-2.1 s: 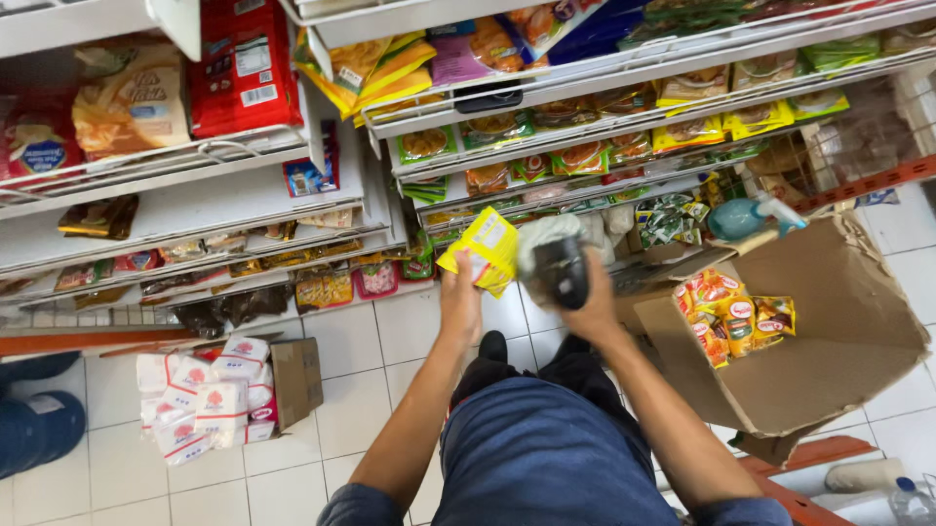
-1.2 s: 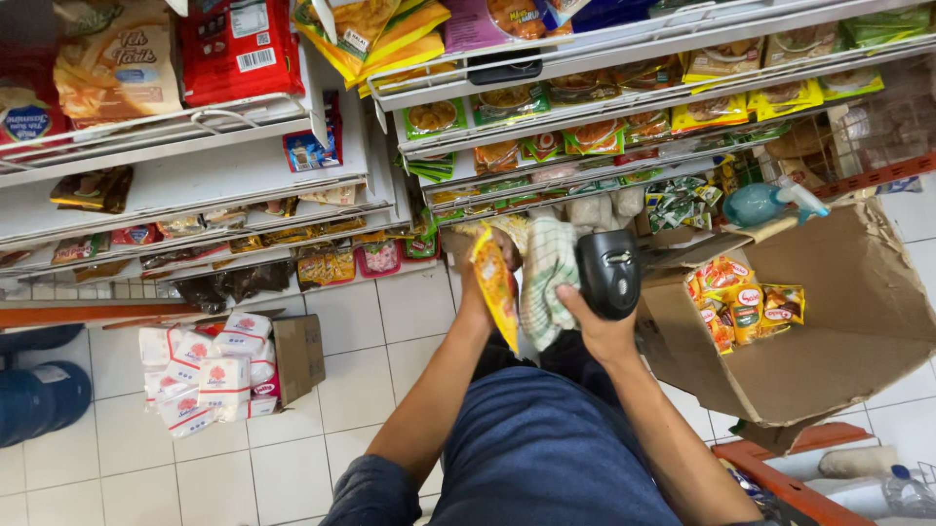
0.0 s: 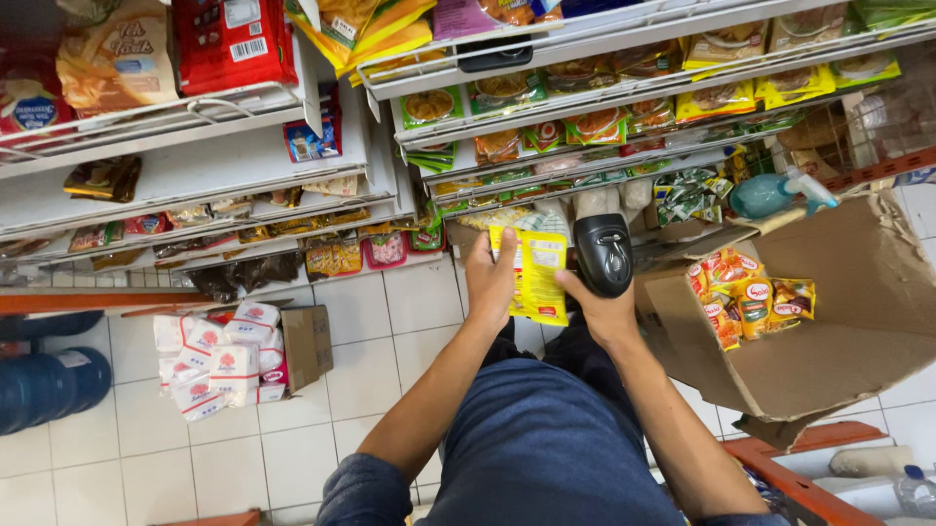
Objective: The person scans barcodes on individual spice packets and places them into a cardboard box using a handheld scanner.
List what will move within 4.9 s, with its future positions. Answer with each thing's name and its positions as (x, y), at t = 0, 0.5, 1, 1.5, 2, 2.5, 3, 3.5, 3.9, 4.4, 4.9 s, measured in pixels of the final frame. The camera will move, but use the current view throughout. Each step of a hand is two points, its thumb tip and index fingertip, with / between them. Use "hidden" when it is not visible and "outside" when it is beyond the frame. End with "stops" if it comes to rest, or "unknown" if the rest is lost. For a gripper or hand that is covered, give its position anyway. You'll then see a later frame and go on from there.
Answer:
black handheld barcode scanner: (603, 254) (584, 260) (586, 267) (634, 257) (652, 258) (635, 225) (634, 192) (609, 167) outside outside outside
green and white checked cloth: (541, 219) (505, 228) (493, 222) (502, 209) (541, 204) (529, 180) (514, 266) (486, 260) (408, 152) (402, 152) (396, 192)
yellow Sasa seasoning packet: (532, 275) (515, 274) (529, 269) (573, 275) (570, 261) (547, 236) (523, 171) (489, 126) outside outside outside
left hand: (509, 232)/(516, 236) (509, 251)/(507, 248) (530, 271)/(533, 257) (517, 286)/(529, 258) (555, 263)/(554, 257) (524, 227)/(526, 233) (511, 209)/(492, 154) (473, 187)/(438, 118) (363, 88)/(329, 30) (375, 47)/outside (392, 53)/outside
right hand: (560, 277)/(575, 254) (557, 280)/(572, 263) (578, 268)/(563, 272) (601, 291)/(607, 268) (610, 284)/(616, 260) (587, 250)/(599, 219) (577, 216)/(591, 184) (554, 183)/(564, 158) outside outside (439, 37)/(453, 22)

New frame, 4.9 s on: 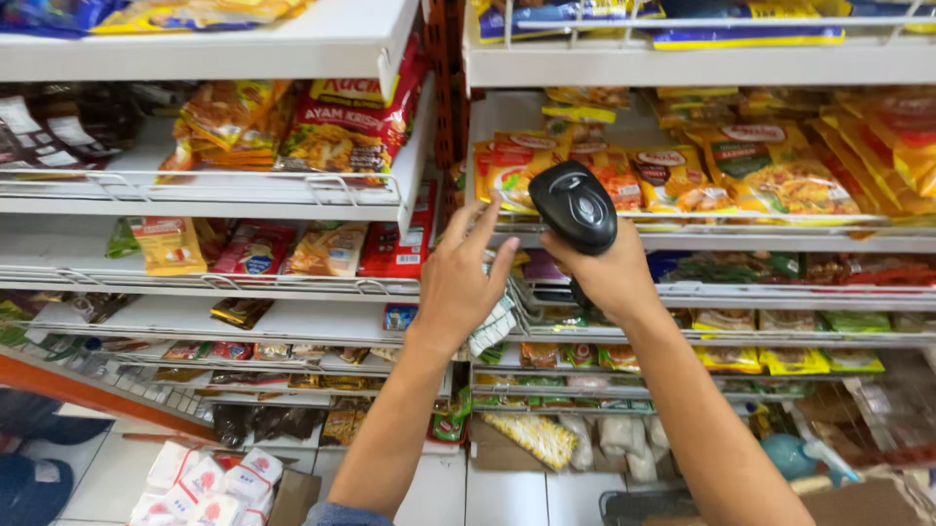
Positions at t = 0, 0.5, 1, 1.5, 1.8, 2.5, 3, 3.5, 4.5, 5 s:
black handheld barcode scanner: (573, 209) (719, 338) outside outside outside (649, 525) (666, 523) outside outside (811, 493)
green and white checked cloth: (491, 321) (630, 382) outside outside outside outside outside outside outside outside
yellow Sasa seasoning packet: hidden hidden hidden hidden hidden hidden hidden outside outside (729, 523)
left hand: (517, 242)/(499, 196) (650, 356)/(654, 334) outside outside outside outside outside outside outside/(766, 507) outside/(728, 497)
right hand: (543, 241)/(553, 235) (672, 343)/(687, 312) outside outside outside outside outside outside outside (774, 504)/(783, 480)

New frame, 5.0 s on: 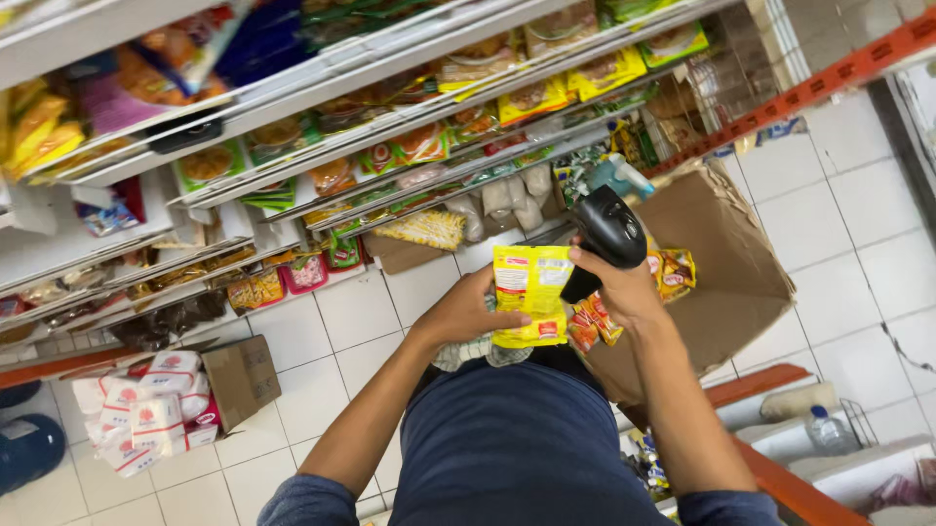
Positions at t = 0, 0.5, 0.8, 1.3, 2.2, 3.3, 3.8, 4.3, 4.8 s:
black handheld barcode scanner: (608, 229) (516, 235) (498, 227) (446, 264) (514, 225) (450, 216) (479, 210) (471, 216) (448, 180)
green and white checked cloth: (480, 351) (434, 339) (404, 345) (387, 332) (386, 270) (373, 278) (396, 306) (377, 294) (326, 270)
yellow Sasa seasoning packet: (531, 295) (450, 288) (421, 290) (384, 269) (450, 260) (383, 259) (399, 264) (377, 256) (328, 230)
left hand: (527, 323)/(529, 271) (443, 277)/(453, 274) (423, 283)/(433, 279) (393, 267)/(404, 269) (366, 273)/(367, 240) (352, 252)/(373, 230) (406, 264)/(401, 243) (376, 249)/(374, 233) (311, 218)/(318, 202)
right hand: (574, 257)/(585, 227) (483, 269)/(491, 234) (466, 255)/(478, 228) (430, 294)/(437, 279) (485, 262)/(493, 229) (423, 257)/(428, 221) (449, 247)/(455, 223) (444, 262)/(448, 227) (425, 239)/(422, 188)

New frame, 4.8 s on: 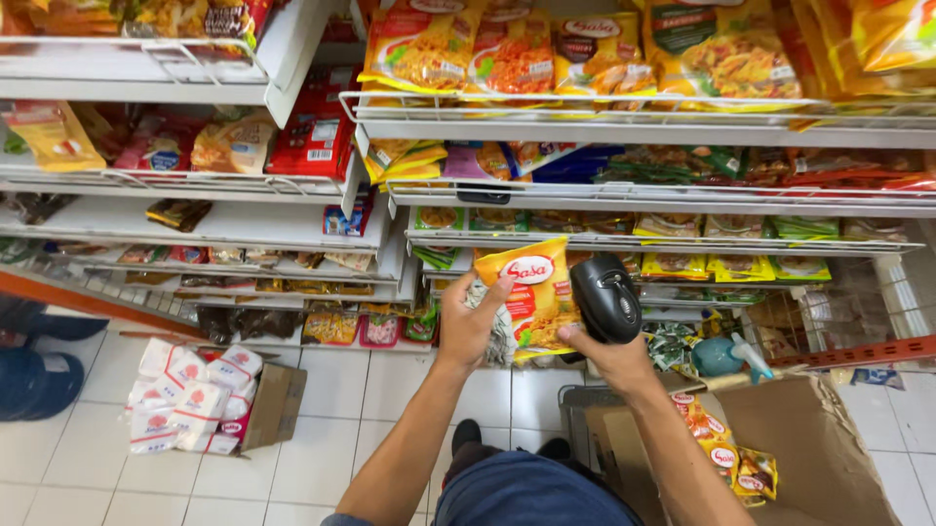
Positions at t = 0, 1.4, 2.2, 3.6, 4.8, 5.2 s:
black handheld barcode scanner: (605, 298) (677, 197) (619, 155) (567, 126) (774, 484) (692, 424)
green and white checked cloth: (494, 324) (426, 162) (419, 195) (401, 213) (748, 436) (706, 390)
yellow Sasa seasoning packet: (532, 298) (568, 180) (509, 141) (406, 55) hidden hidden
left hand: (509, 282)/(512, 271) (451, 156)/(438, 89) (443, 185)/(406, 112) (425, 197)/(406, 157) (710, 414)/(718, 408) (666, 388)/(671, 380)
right hand: (564, 335)/(578, 294) (599, 228)/(626, 168) (544, 187)/(575, 122) (514, 167)/(530, 119) (750, 478)/(750, 463) (674, 426)/(670, 415)

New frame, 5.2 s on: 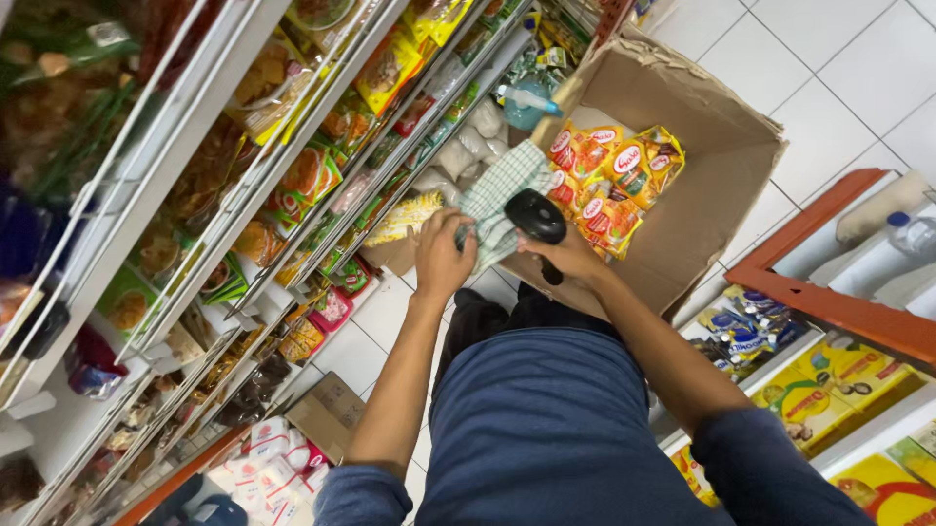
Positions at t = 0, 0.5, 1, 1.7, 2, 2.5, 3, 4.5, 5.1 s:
black handheld barcode scanner: (535, 219) (582, 212) (640, 184) (613, 185) (635, 161) (648, 161) (653, 210) (588, 225) (501, 301)
green and white checked cloth: (497, 202) (510, 203) (486, 214) (466, 221) (460, 223) (465, 220) (480, 220) stops
yellow Sasa seasoning packet: hidden hidden hidden hidden hidden (664, 158) (607, 219) (475, 236) (442, 223)
left hand: (471, 234)/(469, 222) (506, 224)/(514, 215) (535, 239)/(535, 225) (557, 213)/(561, 202) (558, 210)/(559, 203) (562, 206)/(563, 200) (580, 230)/(600, 188) (482, 274)/(476, 228) (457, 247)/(445, 223)
right hand: (520, 242)/(517, 229) (562, 232)/(565, 223) (615, 190)/(619, 184) (596, 190)/(609, 184) (623, 180)/(652, 152) (627, 167)/(631, 167) (646, 211)/(629, 212) (552, 259)/(562, 215) (495, 335)/(497, 306)

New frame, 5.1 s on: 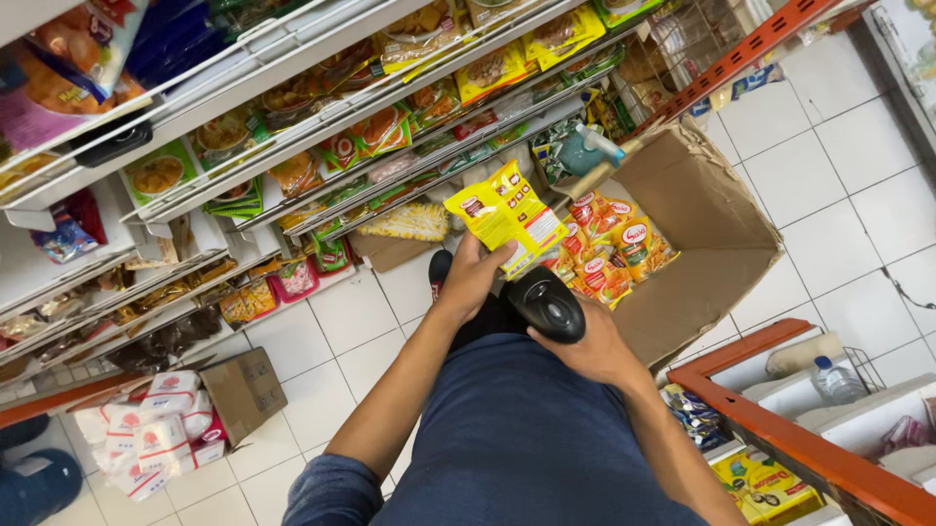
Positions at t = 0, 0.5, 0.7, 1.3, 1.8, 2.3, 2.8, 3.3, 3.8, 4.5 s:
black handheld barcode scanner: (547, 304) (522, 248) (531, 245) (572, 232) (569, 253) (573, 245) (565, 233) (573, 226) (559, 240) (525, 235)
green and white checked cloth: (508, 236) (508, 236) (497, 241) (550, 208) (555, 225) (531, 274) (520, 264) (524, 225) (527, 222) hidden
yellow Sasa seasoning packet: (506, 218) (451, 240) (442, 247) (522, 230) (520, 225) (507, 265) (484, 279) (491, 239) (490, 248) (481, 193)
left hand: (513, 244)/(507, 219) (453, 250)/(458, 237) (442, 255)/(449, 246) (522, 240)/(527, 216) (505, 227)/(523, 215) (497, 230)/(511, 222) (491, 254)/(497, 253) (464, 210)/(482, 208) (469, 240)/(472, 231) (458, 243)/(466, 211)
right hand: (531, 333)/(540, 308) (513, 271)/(518, 257) (520, 262)/(522, 260) (536, 255)/(551, 240) (539, 274)/(554, 250) (547, 284)/(544, 244) (541, 264)/(548, 227) (551, 245)/(561, 232) (537, 262)/(536, 247) (492, 270)/(508, 234)

